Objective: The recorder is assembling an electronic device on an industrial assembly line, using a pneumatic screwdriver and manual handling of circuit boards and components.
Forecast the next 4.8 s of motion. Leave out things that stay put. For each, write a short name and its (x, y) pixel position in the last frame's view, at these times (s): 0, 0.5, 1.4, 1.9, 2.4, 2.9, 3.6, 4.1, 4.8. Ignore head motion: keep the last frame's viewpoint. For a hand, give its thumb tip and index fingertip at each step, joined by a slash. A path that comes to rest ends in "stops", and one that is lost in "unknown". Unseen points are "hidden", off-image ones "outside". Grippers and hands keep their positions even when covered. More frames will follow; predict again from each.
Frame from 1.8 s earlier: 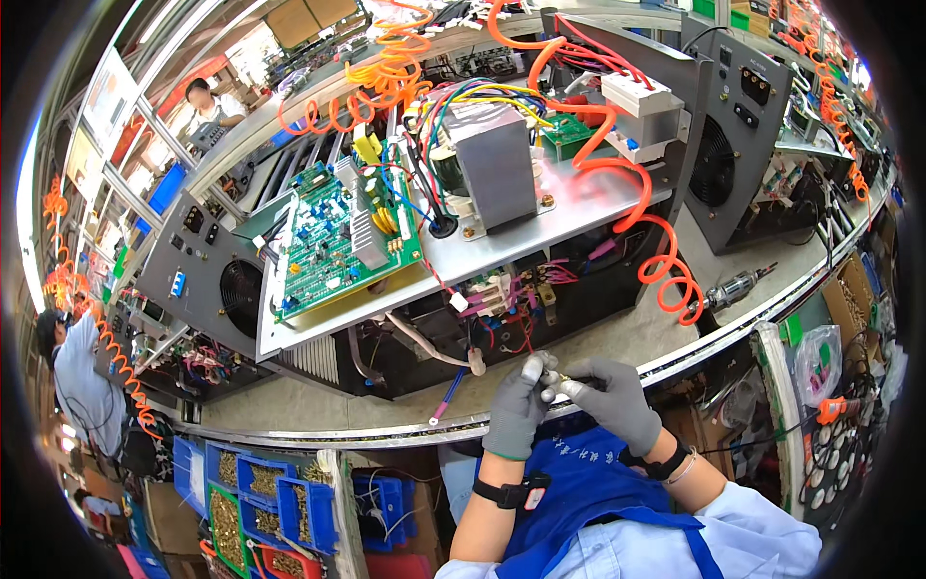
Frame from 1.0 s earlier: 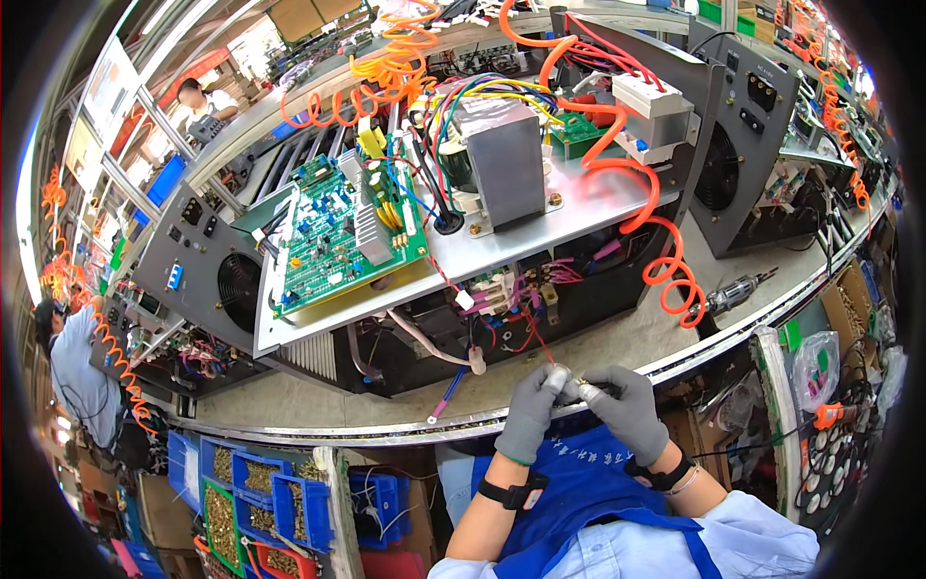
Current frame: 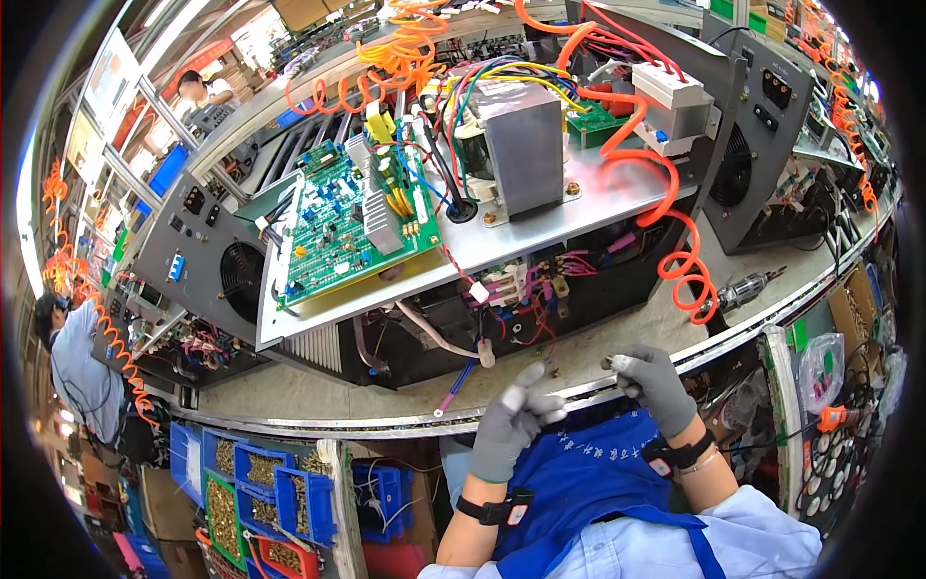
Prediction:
blue wire with pink-sleeved ring terminal: (457, 385) (457, 385) (457, 385) (457, 385) (429, 380) hidden hidden hidden (489, 329)
small brass screw: (605, 363) (619, 389) (580, 331) (568, 324) (553, 315) (535, 304) hidden hidden hidden
left hand: (494, 386)/(538, 377) (552, 362)/(562, 342) (559, 335)/(562, 326) (552, 350)/(544, 334) (408, 392)/(411, 380) (507, 313)/(505, 298) (505, 316)/(504, 290) (506, 311)/(503, 295) (504, 320)/(513, 317)
right hand: (617, 359)/(608, 366) (631, 386)/(622, 391) (584, 342)/(583, 330) (577, 320)/(573, 312) (576, 298)/(571, 289) (538, 311)/(537, 290) (525, 303)/(521, 278) (525, 298)/(530, 278) (516, 293)/(529, 285)

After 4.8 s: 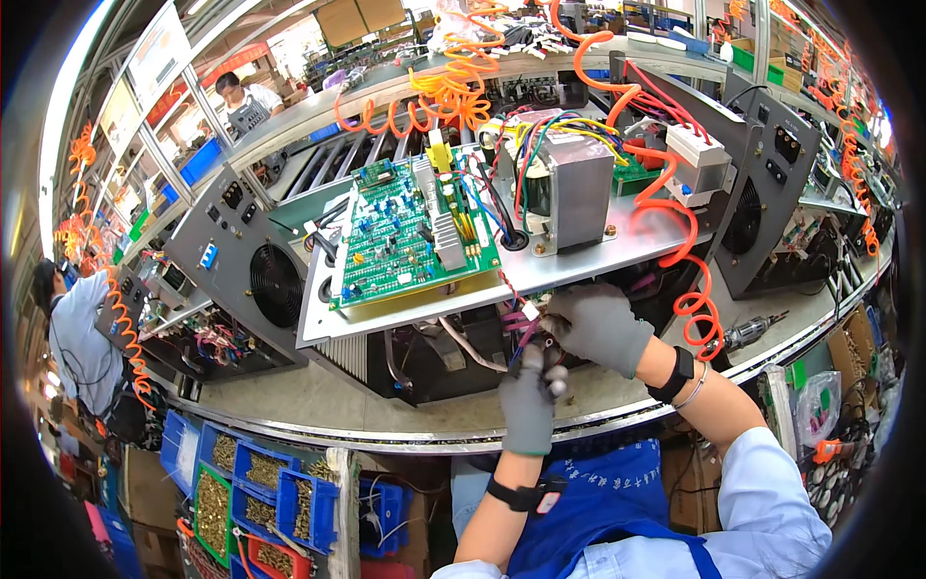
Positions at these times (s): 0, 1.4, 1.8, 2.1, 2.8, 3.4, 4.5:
silver pneumatic screwdriver: (747, 333) (747, 333) (738, 336) (736, 346) (727, 435) (620, 434) (600, 449)
blue wire with pink-sleeved ring terminal: (518, 352) hidden hidden hidden hidden (498, 353) (501, 345)
left hand: (529, 347)/(537, 345) (480, 322)/(500, 332) (467, 317)/(491, 338) (482, 311)/(502, 330) (518, 310)/(531, 327) (525, 311)/(539, 335) (480, 353)/(517, 327)
right hand: (544, 322)/(556, 316) (709, 338)/(716, 323) (720, 320)/(752, 321) (721, 336)/(726, 335) (727, 471)/(690, 407) (610, 468)/(604, 388) (599, 456)/(573, 403)

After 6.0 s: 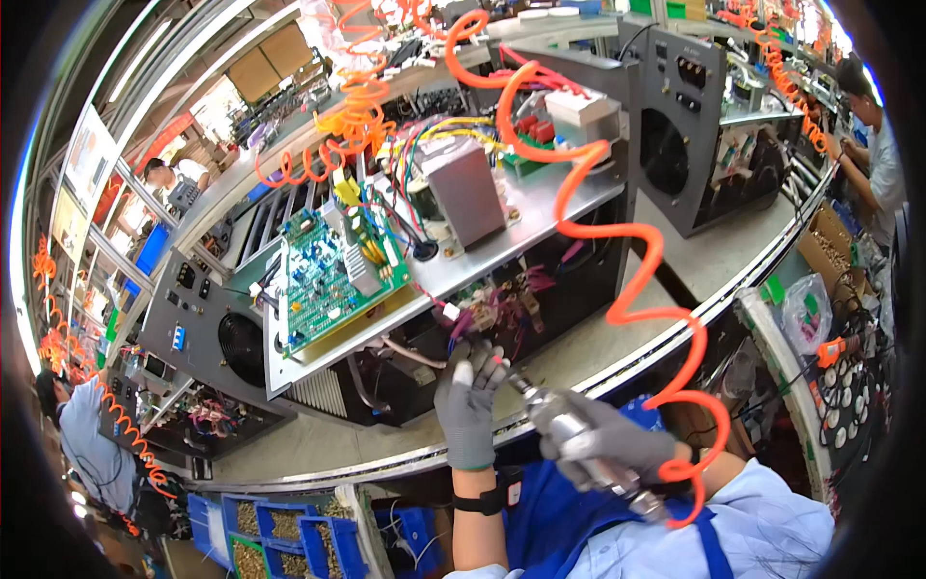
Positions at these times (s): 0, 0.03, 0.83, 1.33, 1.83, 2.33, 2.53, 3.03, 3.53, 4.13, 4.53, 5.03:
silver pneumatic screwdriver: (576, 439) (589, 442) (637, 439) (649, 435) (649, 426) (636, 427) (629, 425) (595, 413) (571, 424) (489, 450) (444, 441) (589, 422)
thin red wire: hidden hidden (518, 347) (518, 347) (522, 343) (516, 337) (513, 337) (499, 333) hidden hidden hidden hidden
small brass screw: hidden hidden (528, 379) (539, 398) (533, 361) (526, 357) (523, 353) (499, 340) hidden hidden hidden hidden
left hand: (460, 366)/(470, 345) (468, 374)/(473, 354) (518, 383)/(531, 381) (525, 391)/(538, 388) (499, 364)/(511, 359) (536, 350)/(526, 348) (535, 349)/(525, 347) (511, 342)/(510, 337) (495, 345)/(489, 328) (482, 524)/(488, 507) (403, 509)/(429, 512) (505, 352)/(473, 323)
right hand: (566, 452)/(537, 408) (580, 445)/(549, 409) (647, 456)/(604, 423) (665, 442)/(613, 431) (669, 442)/(616, 407) (645, 442)/(602, 406) (632, 439)/(593, 403) (593, 435)/(565, 383) (557, 443)/(546, 384) (467, 468)/(464, 481) (416, 445)/(437, 416) (580, 400)/(564, 416)

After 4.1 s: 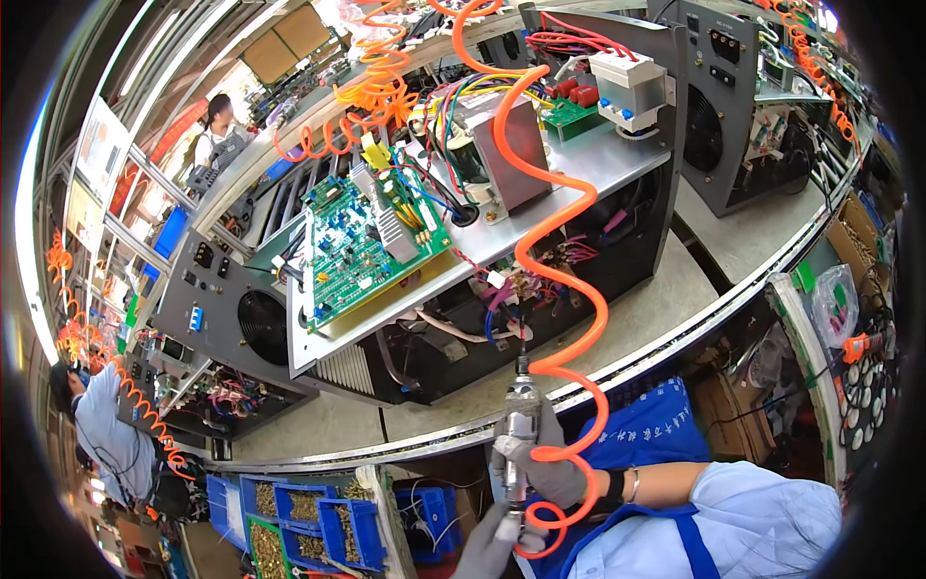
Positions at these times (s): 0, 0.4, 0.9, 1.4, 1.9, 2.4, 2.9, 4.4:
silver pneumatic screwdriver: (519, 431) (473, 421) (627, 404) (627, 400) (613, 406) (615, 403) (688, 417) (687, 423)
left hand: (509, 509)/(516, 491) (428, 493)/(454, 496) (540, 328)/(508, 297) (564, 280)/(503, 266) (559, 280)/(492, 269) (554, 279)/(498, 270) (589, 343)/(577, 337) (565, 352)/(575, 352)
right hand: (497, 450)/(492, 464) (444, 426)/(466, 395) (618, 381)/(600, 398) (621, 405)/(601, 384) (595, 417)/(583, 380) (608, 417)/(590, 389) (693, 414)/(667, 409) (701, 428)/(656, 423)

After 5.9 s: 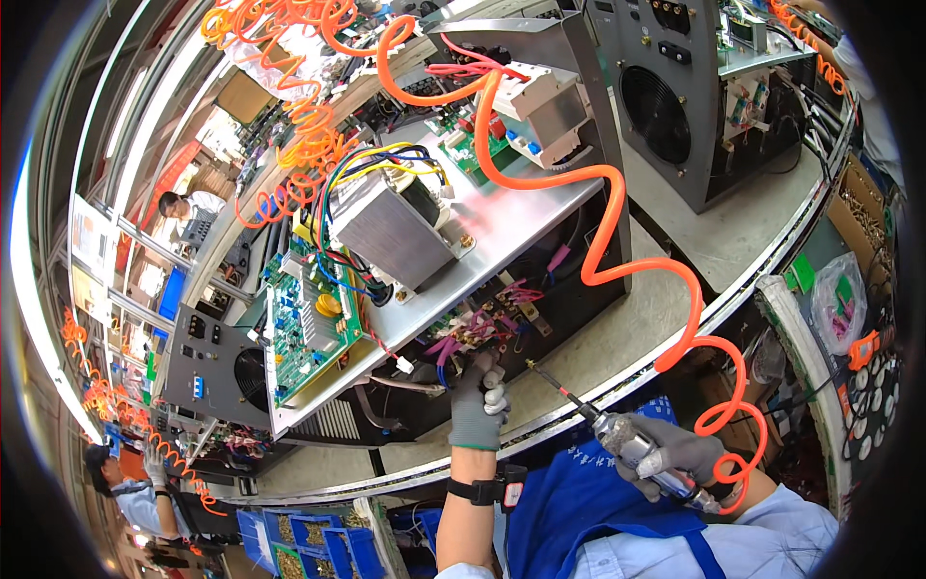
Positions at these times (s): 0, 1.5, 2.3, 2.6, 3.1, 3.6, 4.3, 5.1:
silver pneumatic screwdriver: (639, 453) (610, 434) (602, 428) (597, 432) (599, 415) (591, 412) (573, 429) (564, 437)
left hand: (484, 354)/(494, 358) (506, 371)/(513, 379) (505, 364)/(507, 366) (495, 366)/(504, 360) (480, 374)/(485, 364) (471, 388)/(443, 397) (478, 367)/(439, 378) (499, 375)/(449, 379)
right hand: (642, 475)/(606, 441) (593, 420)/(575, 425) (598, 409)/(586, 425) (598, 415)/(579, 429) (592, 412)/(574, 410) (577, 441)/(566, 393) (560, 426)/(546, 422) (554, 441)/(544, 427)

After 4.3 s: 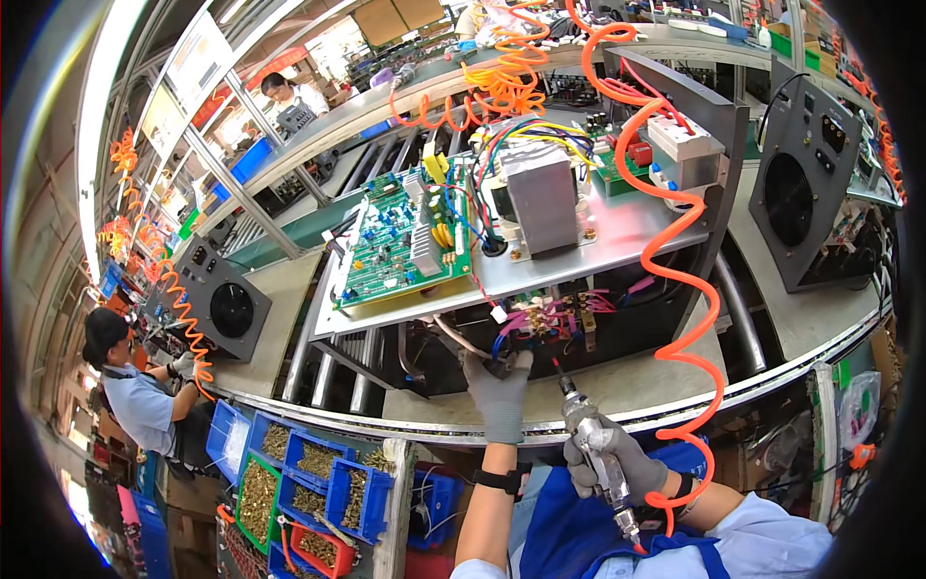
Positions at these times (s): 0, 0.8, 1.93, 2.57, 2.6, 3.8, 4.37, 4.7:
silver pneumatic screwdriver: (596, 449) (585, 453) (580, 457) (830, 426) (853, 400) (762, 416) (765, 442) (790, 401)
open gray chassis with circuit board and transformer: (514, 263) (514, 263) (514, 263) (524, 261) (524, 259) (392, 269) (426, 257) (463, 201)
gray pallet board: (608, 388) (608, 388) (608, 388) (611, 400) (612, 399) (469, 392) (512, 285) (541, 235)
left hand: (528, 353)/(485, 348) (548, 369)/(501, 354) (549, 335)/(541, 330) (546, 329)/(535, 327) (544, 329)/(533, 326) (508, 318)/(480, 325) (469, 326)/(437, 324) (677, 305)/(658, 269)
right hand: (589, 441)/(574, 431) (578, 453)/(569, 435) (560, 458)/(565, 423) (800, 493)/(764, 430) (815, 478)/(778, 416) (763, 406)/(736, 401) (763, 434)/(747, 433) (782, 391)/(788, 371)

